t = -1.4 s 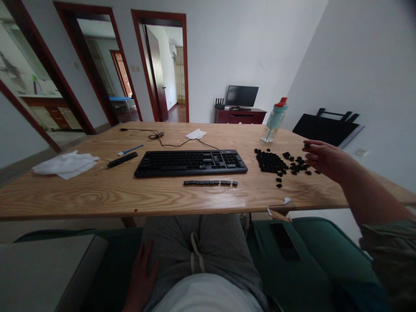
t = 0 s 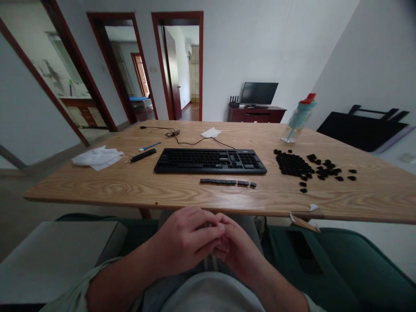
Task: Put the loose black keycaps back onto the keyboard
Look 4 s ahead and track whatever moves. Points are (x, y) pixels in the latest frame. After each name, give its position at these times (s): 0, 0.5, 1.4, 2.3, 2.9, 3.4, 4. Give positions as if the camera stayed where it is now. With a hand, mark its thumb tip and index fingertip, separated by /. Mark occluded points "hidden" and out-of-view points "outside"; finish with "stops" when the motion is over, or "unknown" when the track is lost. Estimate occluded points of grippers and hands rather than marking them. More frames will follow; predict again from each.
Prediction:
black keycap: (220, 178) (189, 180) (186, 185) (187, 180) (188, 180) (190, 180) (197, 181)
left hand: (217, 239)/(226, 235) (192, 181)/(189, 181) (184, 185)/(186, 185) (188, 176)/(186, 177) (188, 179)/(186, 183) (189, 183)/(191, 180) (197, 183)/(197, 182)
right hand: (216, 226)/(217, 227) (211, 249)/(209, 252) (208, 253)/(206, 254) stops

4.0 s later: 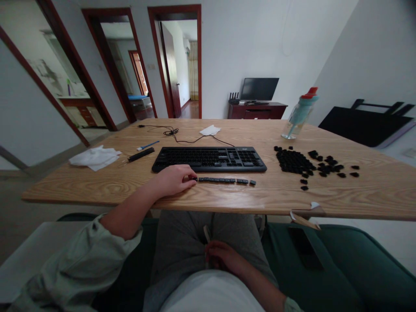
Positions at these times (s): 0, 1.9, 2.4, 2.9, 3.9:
black keycap: hidden (356, 167) (349, 159) (335, 146) (199, 158)
left hand: (195, 182)/(196, 180) (192, 182)/(193, 173) (192, 182)/(193, 173) (192, 182)/(194, 174) (203, 164)/(198, 149)
right hand: (209, 252)/(207, 253) (360, 169)/(356, 169) unknown

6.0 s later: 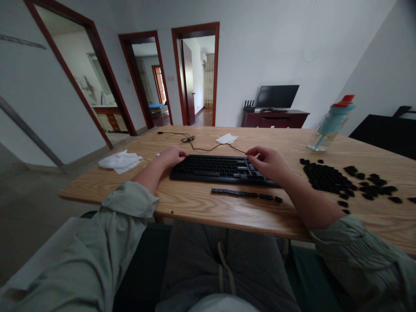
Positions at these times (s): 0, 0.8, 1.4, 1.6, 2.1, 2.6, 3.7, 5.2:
black keycap: (213, 191) (213, 191) (213, 191) (213, 191) (213, 191) (213, 191) (193, 154) (190, 156)
right hand: (248, 157)/(246, 158) (246, 160)/(244, 161) (247, 160)/(245, 160) (248, 160)/(245, 161) (247, 161)/(245, 162) (246, 162)/(245, 164) (245, 163)/(243, 166) (247, 160)/(246, 164)

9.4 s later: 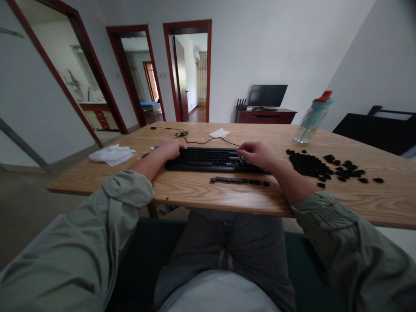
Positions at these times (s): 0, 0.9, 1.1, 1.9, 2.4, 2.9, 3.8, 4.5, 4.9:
black keycap: (213, 180) (213, 180) (213, 180) (212, 179) (189, 144) (187, 149) stops

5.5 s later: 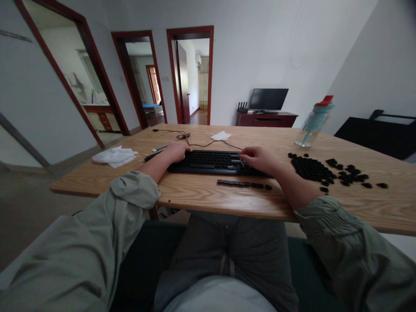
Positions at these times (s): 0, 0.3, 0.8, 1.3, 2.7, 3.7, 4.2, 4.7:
black keycap: (220, 182) (220, 182) (220, 182) (220, 182) (220, 182) (194, 147) (194, 152) (194, 151)
left hand: (182, 154)/(192, 151) (183, 153)/(192, 150) (189, 151)/(192, 151) (184, 154)/(192, 153) (186, 154)/(191, 152) (194, 149)/(194, 148) stops

